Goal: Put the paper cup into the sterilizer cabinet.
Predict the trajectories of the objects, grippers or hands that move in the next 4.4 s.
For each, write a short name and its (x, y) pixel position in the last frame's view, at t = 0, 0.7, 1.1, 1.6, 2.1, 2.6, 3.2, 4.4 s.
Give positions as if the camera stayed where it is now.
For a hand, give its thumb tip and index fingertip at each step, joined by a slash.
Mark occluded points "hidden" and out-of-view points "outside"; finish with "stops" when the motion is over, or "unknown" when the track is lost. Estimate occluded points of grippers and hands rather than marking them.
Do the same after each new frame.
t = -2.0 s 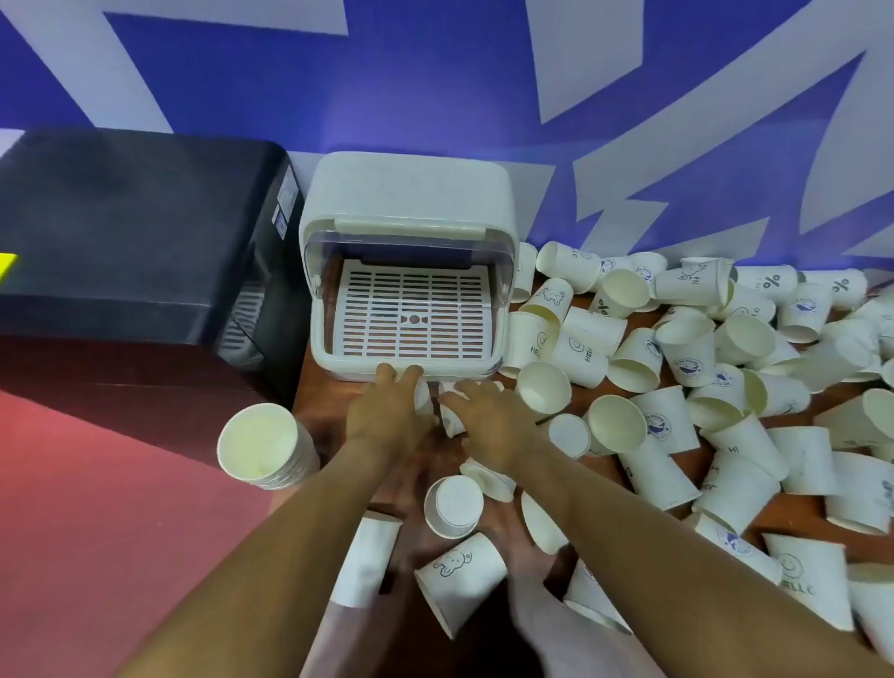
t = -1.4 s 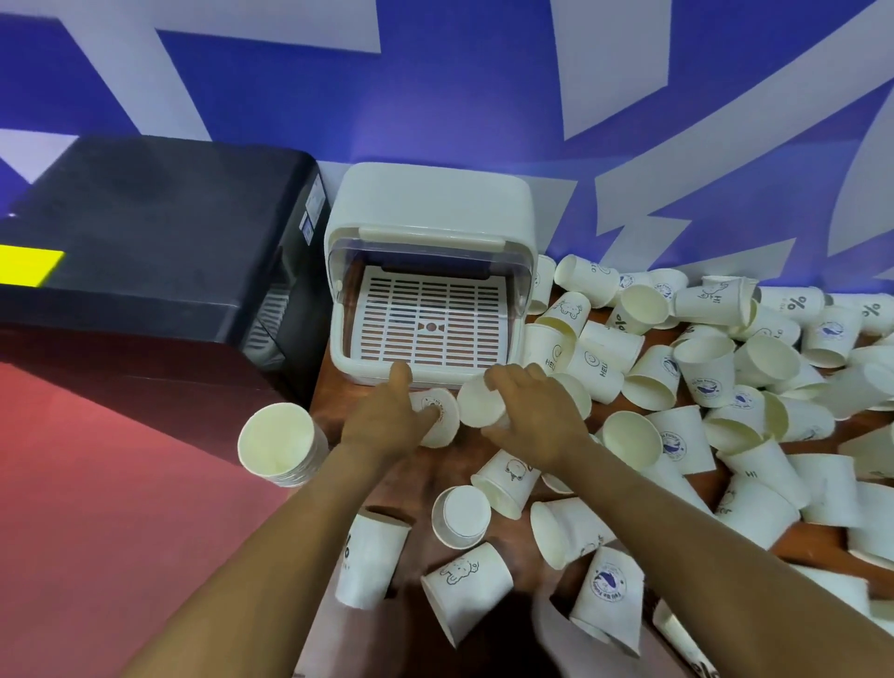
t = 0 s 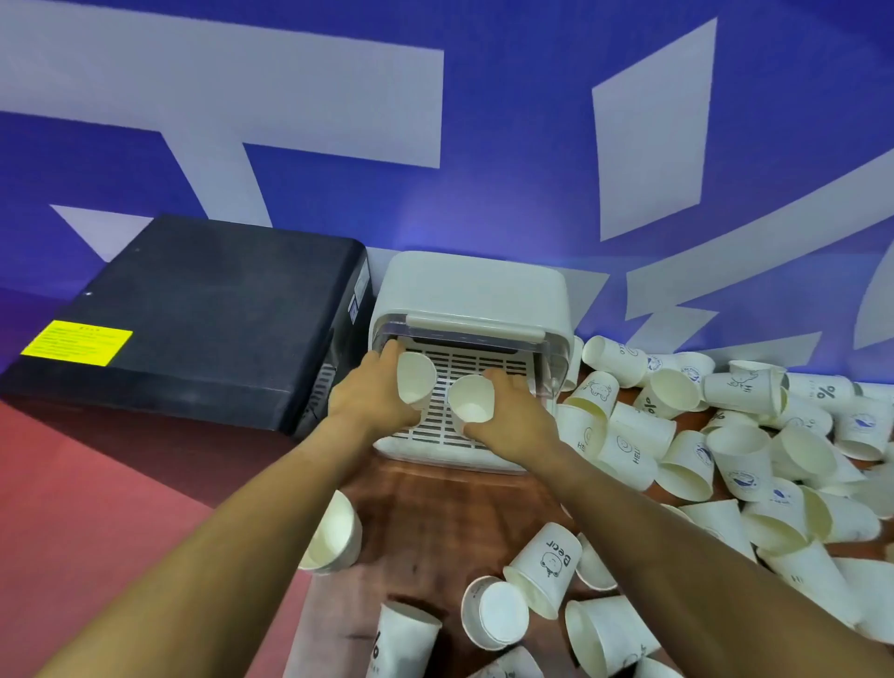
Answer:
white paper cup: (415, 382) (418, 404) (413, 409) (409, 410) (405, 411) (405, 411) (405, 411) hidden
white paper cup: (471, 403) (457, 412) stops
paper cup with Bear print: (545, 568) (545, 568) (545, 568) (545, 568) (545, 568) (556, 563) (539, 492) (396, 398)
white paper cup: (594, 508) (594, 508) (594, 508) (594, 508) (602, 502) (615, 492) (629, 466) (481, 408)
left hand: (419, 420)/(404, 359) (418, 432)/(404, 371) (428, 439)/(399, 381) (469, 420)/(463, 373) (564, 527)/(552, 478) (574, 573)/(547, 512) (556, 517)/(520, 450) (419, 414)/(399, 351)
right hand: (459, 425)/(483, 372) (443, 432)/(470, 386) (437, 438)/(468, 383) (513, 426)/(520, 382) (608, 506)/(609, 467) (583, 507)/(603, 446) (600, 471)/(612, 407) (475, 417)/(500, 361)

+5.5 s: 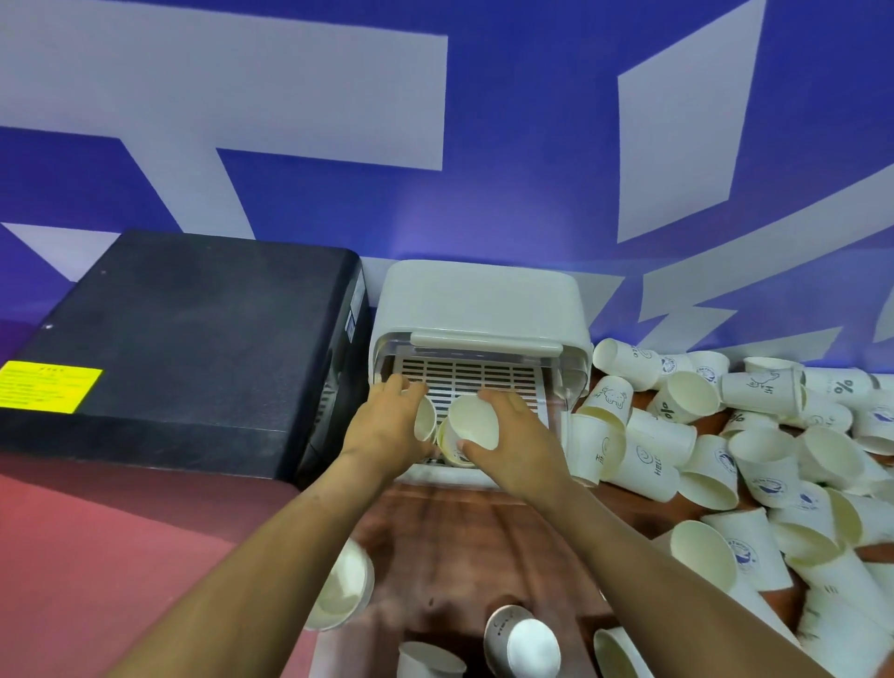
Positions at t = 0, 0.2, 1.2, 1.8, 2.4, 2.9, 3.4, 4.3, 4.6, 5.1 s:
paper cup with Bear print: (422, 421) (424, 429) (408, 436) (408, 436) (408, 436) (408, 436) hidden hidden hidden hidden
white paper cup: (471, 428) (466, 433) (463, 446) (463, 446) (463, 446) (463, 446) (463, 446) (463, 446) (463, 446) hidden
paper cup with percent sign: (429, 663) (429, 663) (429, 663) outside (435, 669) (466, 536) (422, 450) (418, 413) (418, 418) (420, 427)
white paper cup: (522, 643) (522, 643) (522, 643) (509, 636) (514, 612) (533, 522) (529, 468) (484, 414) (479, 417) (472, 425)
left hand: (441, 446)/(426, 384) (435, 460)/(422, 390) (468, 575)/(481, 537) outside/(434, 624) (467, 674)/(438, 608) (479, 604)/(465, 487) (438, 511)/(413, 412) (432, 440)/(407, 377) (430, 448)/(407, 381) (430, 455)/(408, 389)
right hand: (459, 438)/(478, 387) (453, 448)/(473, 394) (500, 573)/(512, 515) outside/(517, 591) (520, 656)/(528, 591) (530, 565)/(570, 508) (506, 520)/(557, 417) (475, 455)/(496, 389) (468, 454)/(494, 396) (460, 460)/(486, 407)

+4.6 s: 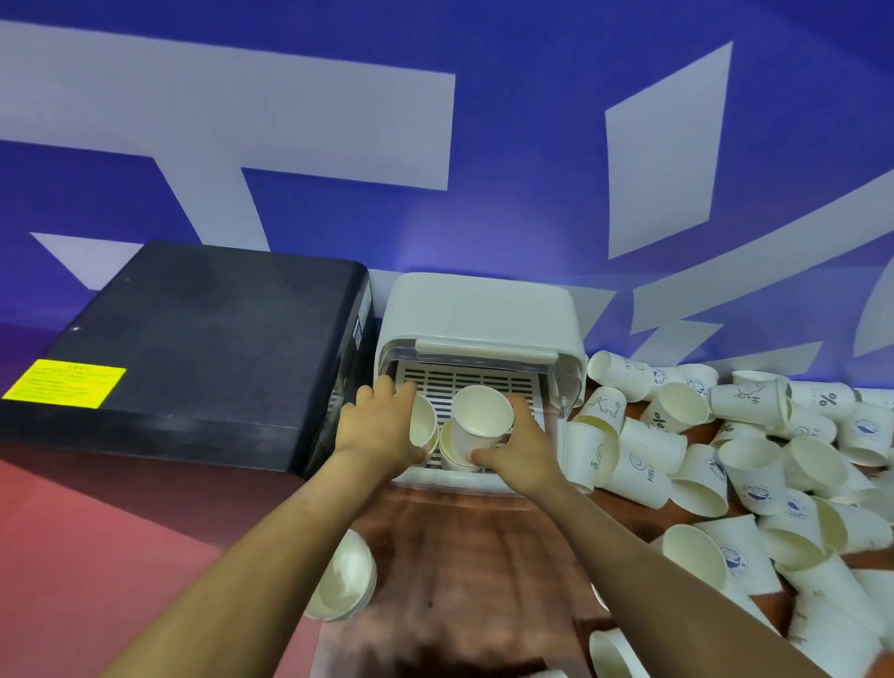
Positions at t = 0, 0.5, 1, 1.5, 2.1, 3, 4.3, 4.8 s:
white paper cup: (479, 422) (472, 430) (465, 439) stops
paper cup with rabbit drawing: outside outside outside outside outside outside (428, 463) (417, 422)
white paper cup: (616, 656) (616, 656) (616, 656) (616, 656) (616, 656) (619, 670) (542, 484) (497, 427)
left hand: (432, 449)/(411, 386) (432, 458)/(412, 395) (429, 452)/(410, 388) (513, 493)/(513, 439) (550, 677)/(528, 608) outside (445, 511)/(428, 431) (446, 449)/(420, 371)
right hand: (468, 456)/(493, 402) (461, 464)/(485, 413) (464, 468)/(491, 402) (545, 503)/(560, 459) (607, 643)/(601, 574) outside/(599, 616) (534, 530)/(557, 448) (486, 465)/(506, 396)

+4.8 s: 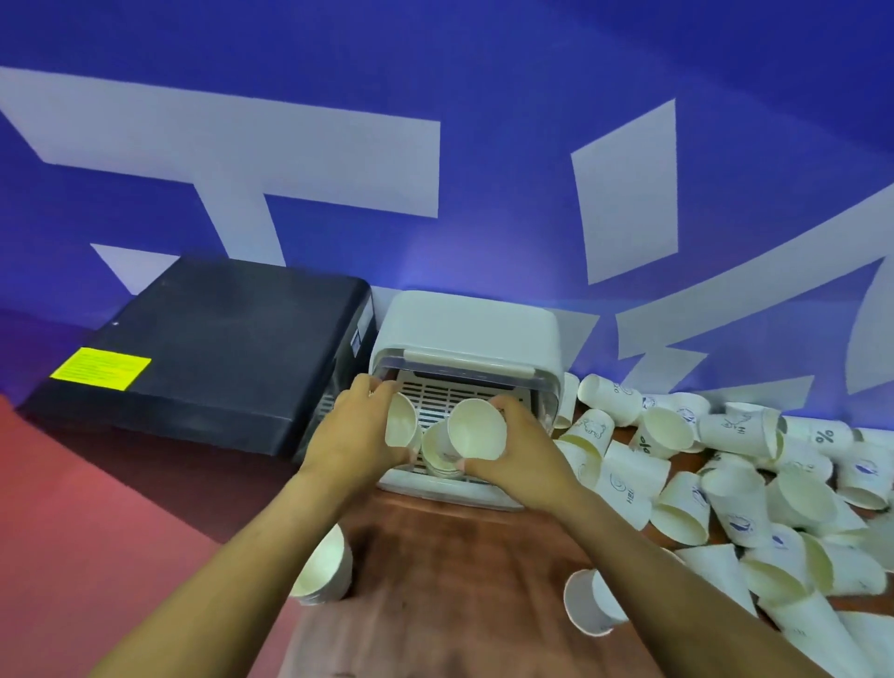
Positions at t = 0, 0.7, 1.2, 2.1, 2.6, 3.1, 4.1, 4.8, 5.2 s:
white paper cup: (472, 433) (448, 442) (447, 446) (440, 445) (440, 445) (440, 445) (440, 445) (440, 445) hidden
white paper cup: (595, 601) (595, 601) (595, 601) (595, 601) (613, 595) (603, 576) (475, 451) (397, 403) (398, 417)
white paper cup: (660, 577) (660, 577) (660, 577) (660, 577) (654, 585) (661, 567) (554, 463) (463, 428) (451, 431)
left hand: (419, 447)/(402, 375) (412, 456)/(407, 399) (410, 457)/(404, 400) (606, 583)/(593, 520) (642, 633)/(607, 546) (612, 600)/(585, 544) (495, 484)/(471, 406) (405, 426)/(396, 376) (406, 435)/(396, 383)
right hand: (455, 464)/(482, 404) (430, 462)/(462, 409) (439, 463)/(466, 414) (659, 564)/(650, 520) (654, 624)/(643, 526) (661, 598)/(655, 515) (538, 490)/(554, 414) (442, 454)/(466, 385) (432, 453)/(457, 388)

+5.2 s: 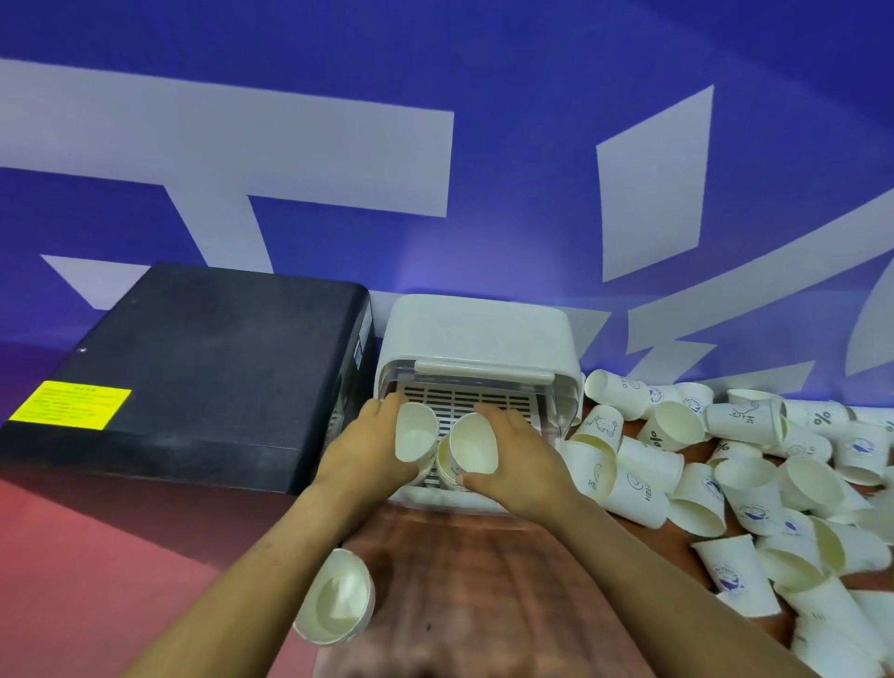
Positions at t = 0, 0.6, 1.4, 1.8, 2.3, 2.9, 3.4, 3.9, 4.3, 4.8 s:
paper cup with smiley print: (585, 470) (585, 470) (585, 470) (585, 470) (603, 459) (597, 486) (616, 474) (563, 462) (469, 440) (410, 423)
paper cup with smiley print: (636, 496) (636, 496) (636, 496) (636, 496) (629, 489) (619, 491) (668, 461) (637, 474) (564, 457) (493, 440)
left hand: (426, 456)/(410, 399) (419, 479)/(398, 407) (532, 468)/(533, 437) (616, 475)/(603, 435) (616, 475)/(596, 435) (598, 466)/(586, 437) (629, 470)/(605, 456) (578, 490)/(555, 459) (490, 475)/(469, 397) (424, 451)/(403, 381)
right hand: (455, 473)/(474, 400) (438, 482)/(465, 413) (565, 479)/(561, 460) (636, 482)/(627, 454) (631, 497)/(623, 450) (622, 503)/(616, 456) (672, 479)/(673, 418) (637, 491)/(644, 438) (559, 488)/(569, 417) (474, 480)/(499, 410)

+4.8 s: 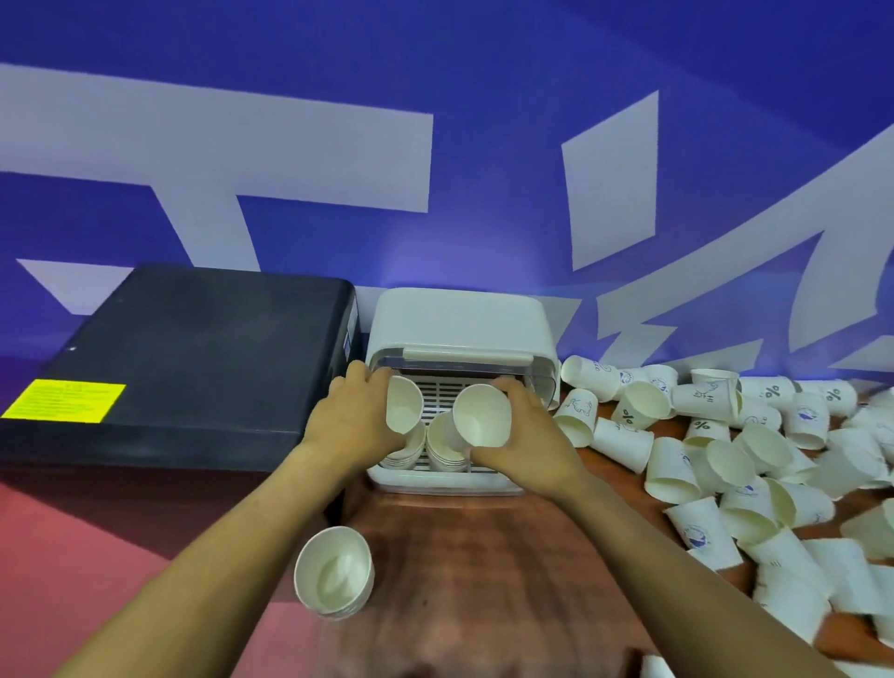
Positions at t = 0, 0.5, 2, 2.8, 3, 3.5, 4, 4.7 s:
paper cup with smiley print: (401, 407) (405, 420) (398, 433) stops
paper cup with smiley print: (479, 419) (459, 424) (444, 428) (444, 428) (444, 428) (444, 428) (444, 428) hidden
paper cup with blue logo: outside outside outside outside outside outside (634, 605) (523, 486)
white paper cup: (708, 592) (708, 592) (708, 592) (708, 592) (708, 592) (706, 593) (699, 558) (610, 480)
left hand: (416, 431)/(393, 368) (412, 442)/(392, 383) (516, 460)/(512, 428) outside/(666, 617) outside/(659, 652) outside/(644, 652) (672, 626)/(623, 560) (559, 515)/(530, 439)
right hand: (464, 454)/(483, 390) (447, 450)/(468, 391) (545, 484)/(555, 442) (760, 602)/(752, 558) (741, 616)/(744, 570) (720, 632)/(733, 579) (714, 580)/(720, 521) (618, 499)/(617, 434)

